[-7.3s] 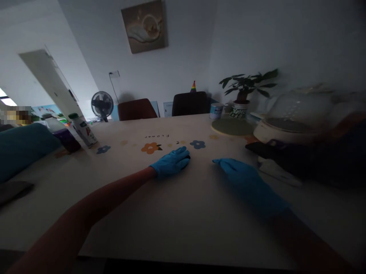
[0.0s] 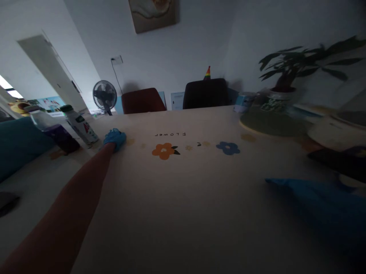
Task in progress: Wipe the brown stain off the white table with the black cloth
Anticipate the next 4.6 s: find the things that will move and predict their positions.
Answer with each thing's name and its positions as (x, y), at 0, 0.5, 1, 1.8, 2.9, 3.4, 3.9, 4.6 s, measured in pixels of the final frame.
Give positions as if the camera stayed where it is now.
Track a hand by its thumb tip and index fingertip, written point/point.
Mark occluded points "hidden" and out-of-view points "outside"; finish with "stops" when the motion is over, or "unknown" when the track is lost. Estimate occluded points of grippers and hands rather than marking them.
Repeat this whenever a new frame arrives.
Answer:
black cloth: hidden hidden hidden (244, 171) hidden hidden (180, 191) hidden
left hand: (124, 131)/(118, 134) (134, 128)/(133, 129) (176, 136)/(177, 135) (256, 178)/(242, 162) (141, 149)/(141, 149) (121, 155)/(124, 156) (182, 202)/(185, 180) (234, 172)/(238, 164)

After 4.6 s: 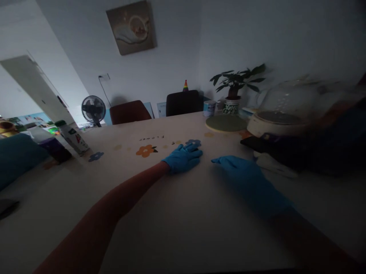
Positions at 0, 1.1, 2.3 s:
right hand: (222, 168)/(210, 162) (215, 178)/(204, 177) (219, 165)/(209, 167)

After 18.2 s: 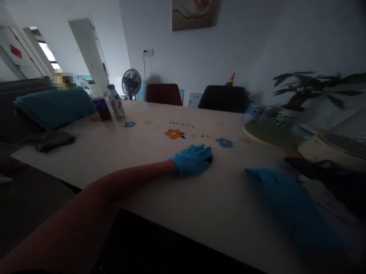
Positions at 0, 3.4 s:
black cloth: (208, 159) (136, 126)
left hand: (209, 163)/(211, 153) (138, 126)/(136, 127)

